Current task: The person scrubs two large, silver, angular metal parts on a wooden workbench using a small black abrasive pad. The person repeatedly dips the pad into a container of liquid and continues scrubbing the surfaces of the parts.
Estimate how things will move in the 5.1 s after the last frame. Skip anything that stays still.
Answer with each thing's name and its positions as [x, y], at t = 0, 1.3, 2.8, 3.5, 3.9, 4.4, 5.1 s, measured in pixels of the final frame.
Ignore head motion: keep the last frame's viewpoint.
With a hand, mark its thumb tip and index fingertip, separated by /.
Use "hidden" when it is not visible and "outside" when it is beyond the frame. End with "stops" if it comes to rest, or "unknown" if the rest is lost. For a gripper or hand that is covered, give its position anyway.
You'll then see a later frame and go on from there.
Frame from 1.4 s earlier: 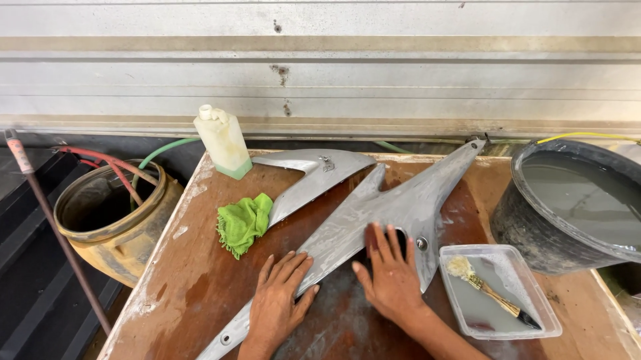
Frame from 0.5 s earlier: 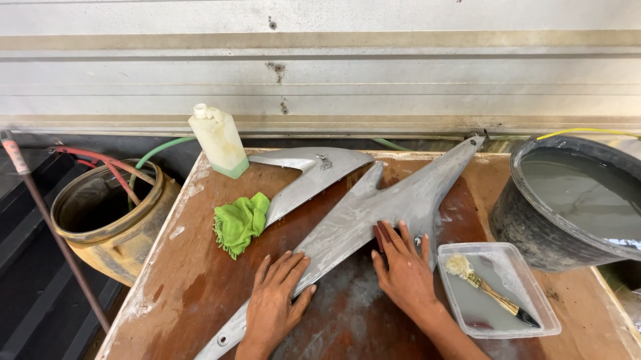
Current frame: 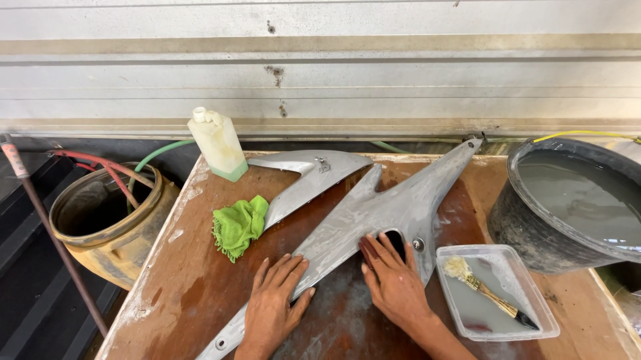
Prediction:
small dark reddish abrasive pad: [367, 252] [387, 230] [399, 229] [400, 235] [386, 232] [373, 232] [357, 237]
right hand: [367, 270]/[365, 242] [388, 245]/[389, 226] [397, 240]/[399, 223] [398, 247]/[400, 228] [386, 247]/[385, 225] [373, 250]/[372, 228] [363, 251]/[358, 232]

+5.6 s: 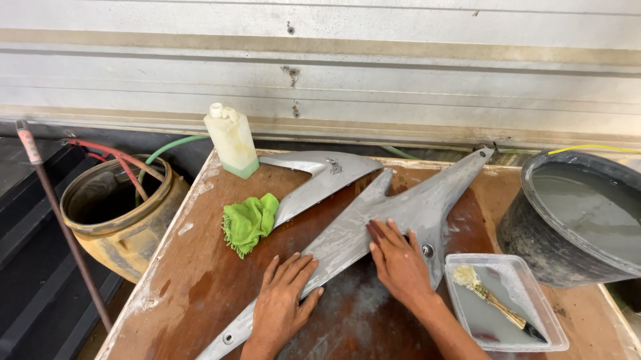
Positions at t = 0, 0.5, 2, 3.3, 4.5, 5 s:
small dark reddish abrasive pad: [374, 231] [372, 229] [376, 236] [378, 239] [479, 307] [478, 298]
left hand: [320, 291]/[315, 263] [319, 290]/[314, 262] [320, 291]/[314, 263] [327, 287]/[322, 257] [479, 331]/[457, 312] [473, 316]/[463, 296]
right hand: [373, 247]/[372, 227] [374, 244]/[369, 223] [373, 251]/[377, 229] [378, 257]/[378, 234] [480, 317]/[482, 320] [484, 308]/[482, 309]

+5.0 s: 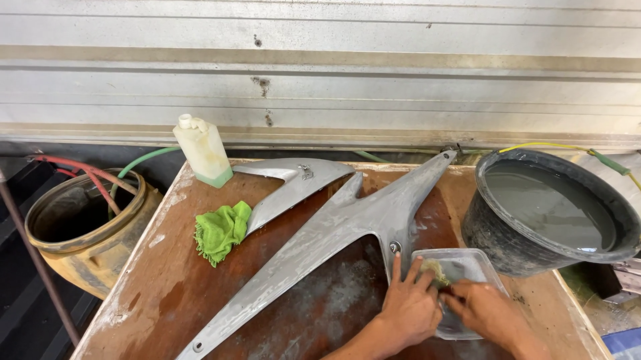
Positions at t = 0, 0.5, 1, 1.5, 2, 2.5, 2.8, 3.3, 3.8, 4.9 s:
small dark reddish abrasive pad: [444, 291] [366, 235] [364, 233] [356, 240] [362, 238] [352, 241] [344, 244] [357, 239] [352, 243] [370, 241]
left hand: [437, 308]/[429, 290] [341, 260]/[333, 232] [329, 261]/[329, 233] [323, 265]/[330, 234] [331, 261]/[329, 232] [322, 250]/[312, 229] stops
right hand: [450, 301]/[449, 302] [362, 257]/[362, 226] [357, 253]/[365, 223] [351, 263]/[356, 231] [351, 262]/[362, 229] [343, 265]/[352, 231] [334, 272]/[341, 235] [344, 263]/[357, 231] [346, 268]/[351, 234] [359, 263]/[371, 234]

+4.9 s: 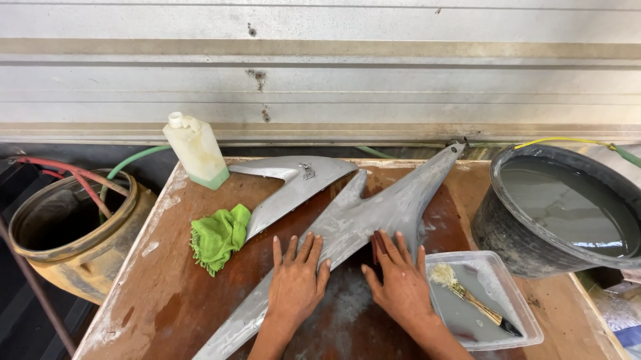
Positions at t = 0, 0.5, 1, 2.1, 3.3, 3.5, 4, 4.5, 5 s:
small dark reddish abrasive pad: [377, 247] [363, 257] [379, 245] [367, 247] [366, 246] [373, 240] [365, 244] [368, 241] [376, 239]
right hand: [366, 271]/[378, 240] [354, 288]/[362, 250] [363, 270]/[381, 240] [356, 275]/[367, 239] [357, 268]/[366, 236] [363, 260]/[372, 233] [358, 266]/[365, 235] [358, 264]/[368, 238] [363, 261]/[375, 228]

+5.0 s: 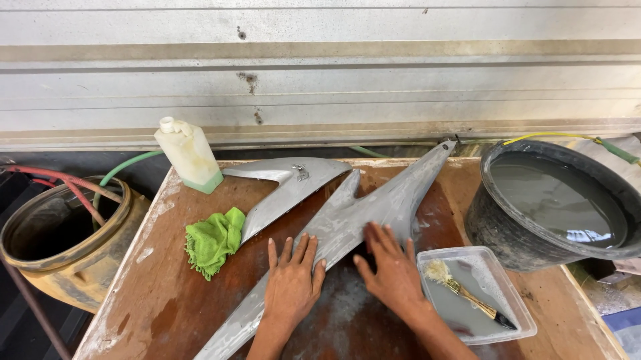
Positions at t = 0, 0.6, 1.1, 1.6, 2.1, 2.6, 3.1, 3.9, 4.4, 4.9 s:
small dark reddish abrasive pad: [370, 237] [371, 235] [358, 238] [361, 245] [361, 246] [351, 255] [368, 243] [365, 246] [360, 248] [368, 237]
right hand: [358, 260]/[368, 227] [359, 257]/[374, 228] [347, 261]/[359, 230] [351, 271]/[362, 238] [359, 270]/[359, 235] [350, 279]/[349, 245] [363, 265]/[367, 233] [362, 267]/[363, 234] [356, 270]/[358, 236] [360, 257]/[367, 229]

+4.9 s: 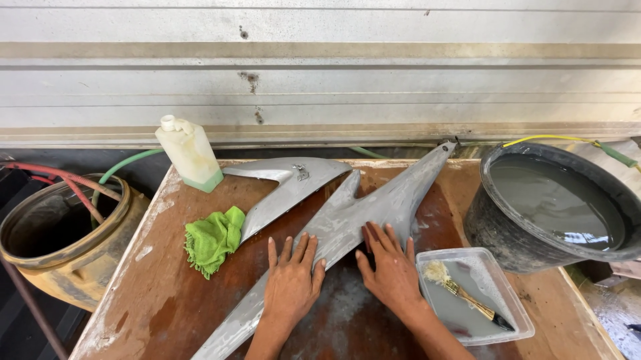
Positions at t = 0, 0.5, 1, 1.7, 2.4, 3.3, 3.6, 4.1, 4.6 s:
small dark reddish abrasive pad: [368, 237] [358, 242] [365, 235] [362, 238] [366, 237] [368, 241] [359, 242] [368, 234] [352, 233]
right hand: [359, 257]/[367, 229] [350, 265]/[356, 232] [357, 256]/[365, 228] [356, 262]/[363, 227] [359, 262]/[366, 227] [360, 265]/[368, 231] [351, 267]/[359, 233] [354, 256]/[371, 228] [346, 252]/[350, 228]

